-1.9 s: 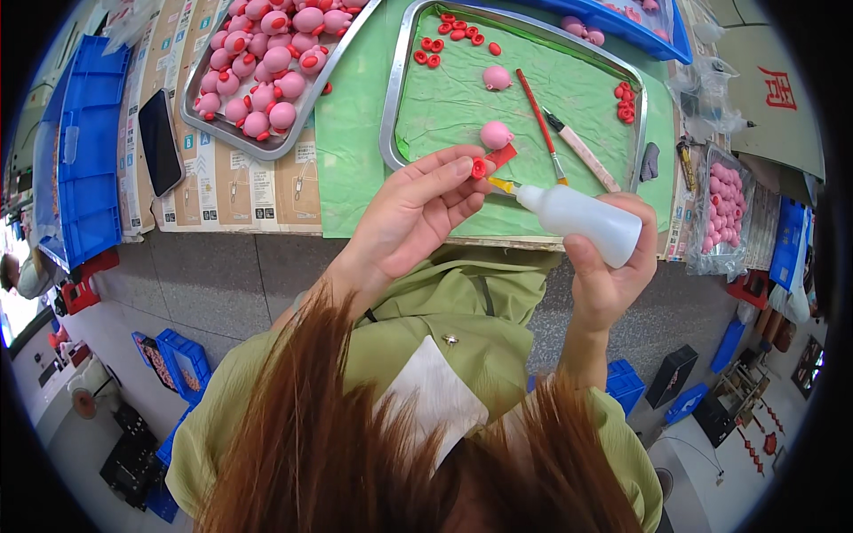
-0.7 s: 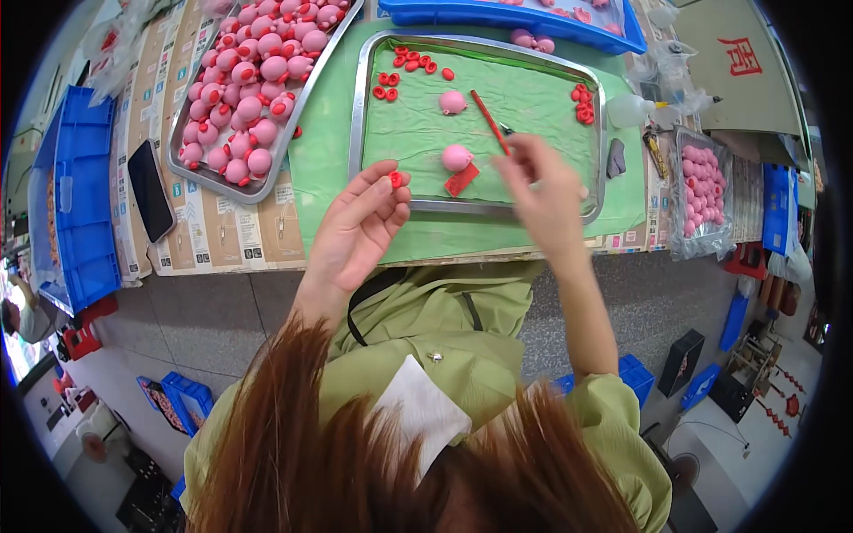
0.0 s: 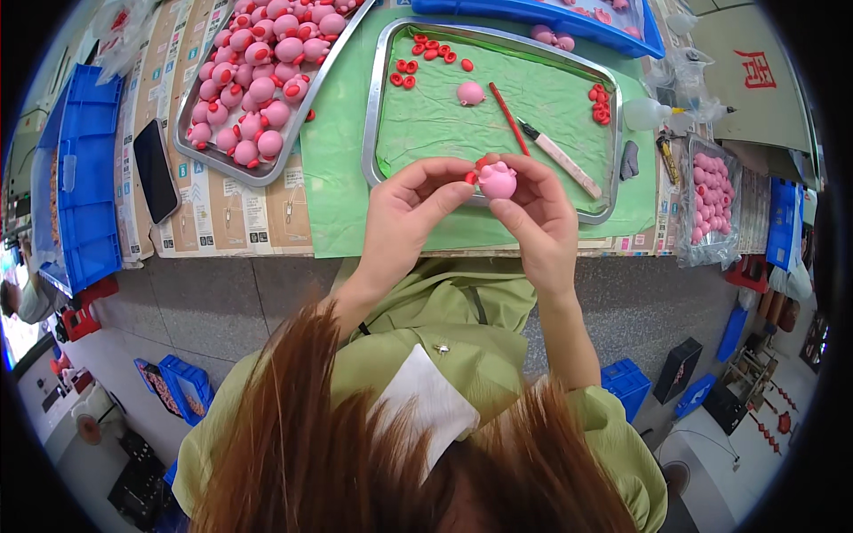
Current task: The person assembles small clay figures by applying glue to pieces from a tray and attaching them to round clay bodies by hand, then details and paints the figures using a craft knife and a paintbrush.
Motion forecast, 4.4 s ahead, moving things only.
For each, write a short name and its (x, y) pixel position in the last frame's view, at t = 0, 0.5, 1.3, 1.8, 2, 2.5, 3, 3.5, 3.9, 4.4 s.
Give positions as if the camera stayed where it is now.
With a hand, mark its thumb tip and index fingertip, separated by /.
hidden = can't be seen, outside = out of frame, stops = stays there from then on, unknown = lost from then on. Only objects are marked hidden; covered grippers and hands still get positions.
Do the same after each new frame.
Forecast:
small red oval piece: (472, 177) (467, 185) (457, 198) (466, 201) (456, 203) (480, 224) (499, 243) (517, 199) (526, 175) hidden
round pink figure body: (497, 181) (484, 197) (477, 199) (485, 194) (476, 202) (499, 219) (492, 221) (505, 186) (523, 181) (512, 153)
left hand: (462, 187)/(468, 167) (465, 200)/(465, 184) (434, 186)/(488, 168) (435, 188)/(490, 174) (432, 190)/(492, 179) (465, 223)/(498, 188) (494, 246)/(493, 199) (495, 216)/(496, 158) (523, 4)/outside (589, 99)/(587, 92)
right hand: (495, 205)/(503, 157) (477, 219)/(489, 182) (464, 222)/(506, 176) (476, 215)/(499, 199) (468, 228)/(512, 225) (476, 235)/(501, 191) (464, 244)/(495, 195) (491, 208)/(510, 175) (508, 197)/(532, 182) (586, 180)/(606, 167)

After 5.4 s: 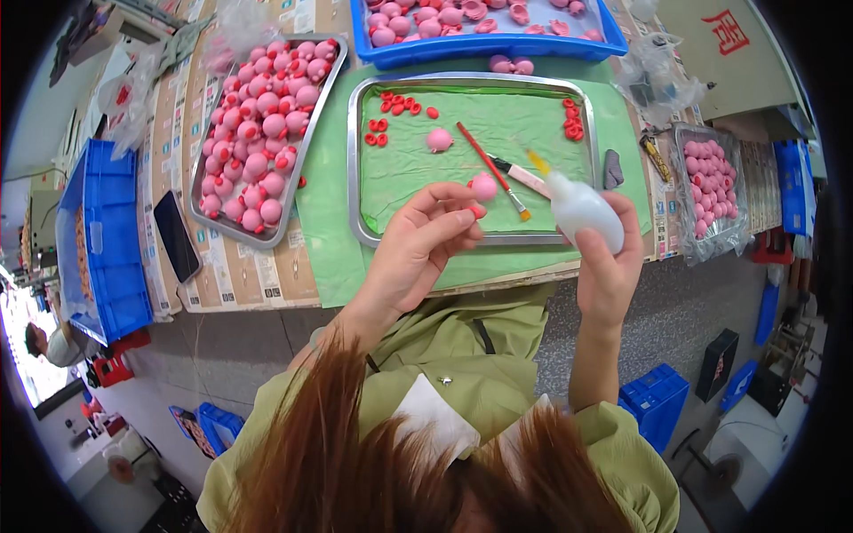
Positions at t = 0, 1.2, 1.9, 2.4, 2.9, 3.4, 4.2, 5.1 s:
white glue bottle with yellow nozzle: (582, 212) (549, 262) (606, 202) (624, 117) stops
small red oval piece: hidden (467, 187) (467, 187) (467, 187) (490, 171) (506, 204) (489, 216) hidden
small red oval piece: (477, 209) (449, 218) (424, 217) (396, 211) (406, 211) (461, 214) hidden (463, 218)
round pink figure body: (482, 188) (482, 188) (482, 188) (482, 188) (499, 181) (495, 218) (490, 233) (481, 223)
left hand: (464, 216)/(472, 196) (427, 216)/(449, 206) (402, 215)/(420, 198) (387, 220)/(397, 196) (396, 217)/(408, 200) (455, 227)/(457, 203) (470, 249)/(476, 231) (439, 209)/(490, 212)
right hand: (578, 230)/(591, 191) (519, 288)/(570, 244) (594, 216)/(618, 194) (620, 126)/(653, 119) (494, 200)/(493, 173) (495, 236)/(498, 187) (487, 256)/(494, 207) (495, 235)/(496, 200)

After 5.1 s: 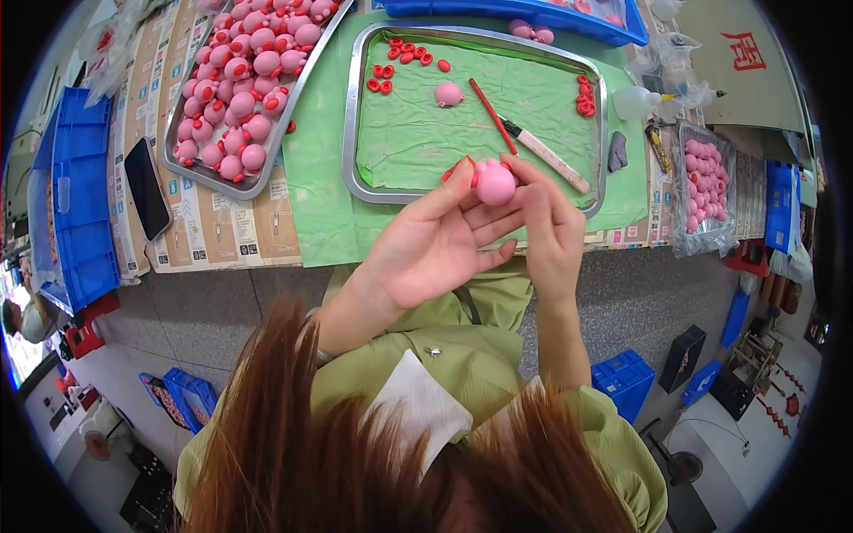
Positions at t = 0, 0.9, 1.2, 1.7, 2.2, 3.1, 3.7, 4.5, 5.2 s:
small red oval piece: (475, 177) (482, 190) (479, 199) (472, 187) hidden hidden hidden hidden hidden
round pink figure body: (494, 184) (498, 201) (492, 208) (477, 194) hidden hidden hidden hidden hidden
round pink figure body: hidden hidden hidden hidden hidden hidden outside (493, 200) (493, 204)
left hand: (450, 164)/(504, 174) (450, 170)/(510, 185) (457, 179)/(505, 184) (502, 224)/(484, 169) (312, 13)/outside outside (622, 14)/outside (489, 219)/(482, 146) (488, 228)/(479, 167)
right hand: (507, 198)/(511, 162) (486, 223)/(504, 179) (479, 228)/(495, 185) (483, 219)/(496, 178) (498, 204)/(511, 183) (511, 190)/(519, 173) (507, 192)/(517, 176) (487, 228)/(516, 173) (520, 207)/(494, 179)

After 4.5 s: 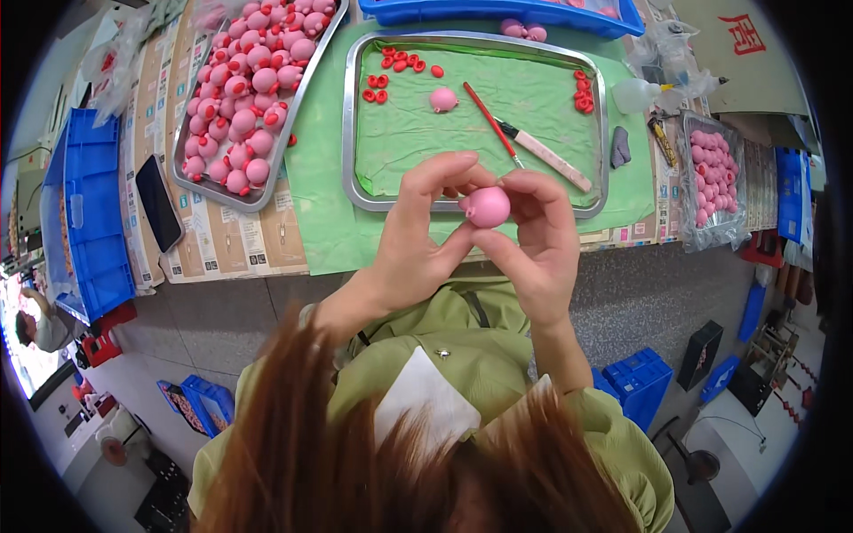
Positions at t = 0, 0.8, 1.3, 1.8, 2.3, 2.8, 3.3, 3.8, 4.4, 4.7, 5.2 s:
round pink figure body: (486, 207) (487, 210) (488, 31) (484, 26) (484, 26) (484, 26) (484, 26) (484, 26) hidden hidden hidden
round pink figure body: hidden hidden hidden hidden outside (539, 155) (425, 208) (447, 211) stops
craft knife with pale handle: (546, 155) (546, 155) (546, 155) (546, 155) (546, 155) (546, 155) (534, 149) (521, 210) (488, 233) (489, 233) (488, 222)
left hand: (484, 226)/(470, 154) (483, 234)/(469, 175) (483, 43)/(483, 23) outside outside (551, 188)/(544, 134) (428, 222)/(442, 182) (460, 236)/(455, 180) stops
right hand: (481, 235)/(508, 179) (513, 213)/(488, 186) (500, 202)/(498, 185) (518, 194)/(513, 181) (516, 198)/(509, 186) (571, 190)/(569, 171) (532, 156)/(539, 139) (514, 215)/(511, 187) (491, 243)/(484, 219) (487, 240)/(482, 217) (491, 233)/(488, 211)

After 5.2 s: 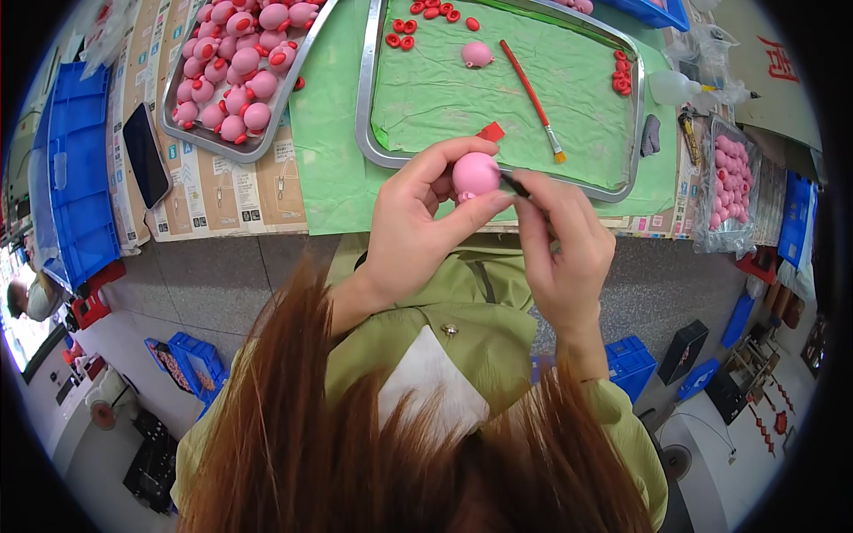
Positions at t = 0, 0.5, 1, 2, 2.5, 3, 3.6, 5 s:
craft knife with pale handle: (522, 191) (522, 197) (522, 203) (523, 196) (542, 224) (556, 245) (563, 265) (536, 230)
left hand: (497, 202)/(490, 145) (498, 204)/(498, 142) (500, 205)/(498, 146) (499, 206)/(503, 149) (494, 204)/(496, 151) (450, 147)/(456, 122) (451, 177)/(458, 151) (497, 219)/(498, 157)
right hand: (525, 204)/(527, 179) (526, 206)/(525, 184) (524, 208)/(524, 185) (524, 207)/(523, 185) (520, 217)/(516, 185) (501, 213)/(511, 203) (503, 230)/(501, 215) (521, 228)/(528, 199)

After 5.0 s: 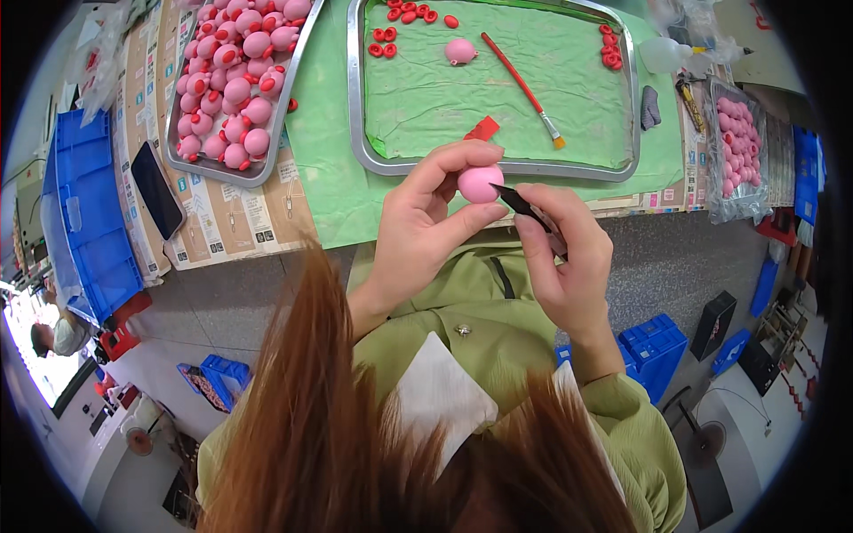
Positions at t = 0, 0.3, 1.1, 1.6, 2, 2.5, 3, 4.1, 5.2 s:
round pink figure body: (480, 183) (481, 182) (481, 181) (481, 184) (477, 179) (476, 180) (480, 178) (481, 178) (492, 199)
craft knife with pale handle: (538, 220) (546, 218) (545, 217) (537, 223) (535, 220) (537, 217) (539, 218) (554, 203) (533, 209)
left hand: (497, 214)/(490, 152) (495, 214)/(489, 151) (496, 213)/(488, 154) (497, 215)/(488, 156) (494, 211)/(482, 152) (493, 212)/(481, 152) (497, 209)/(485, 151) (493, 212)/(456, 115) (489, 209)/(496, 168)
right hand: (522, 220)/(525, 191) (524, 220)/(528, 190) (526, 219)/(526, 189) (519, 224)/(519, 196) (517, 223)/(519, 193) (521, 219)/(522, 189) (520, 220)/(524, 190) (541, 212)/(545, 183) (498, 228)/(543, 215)

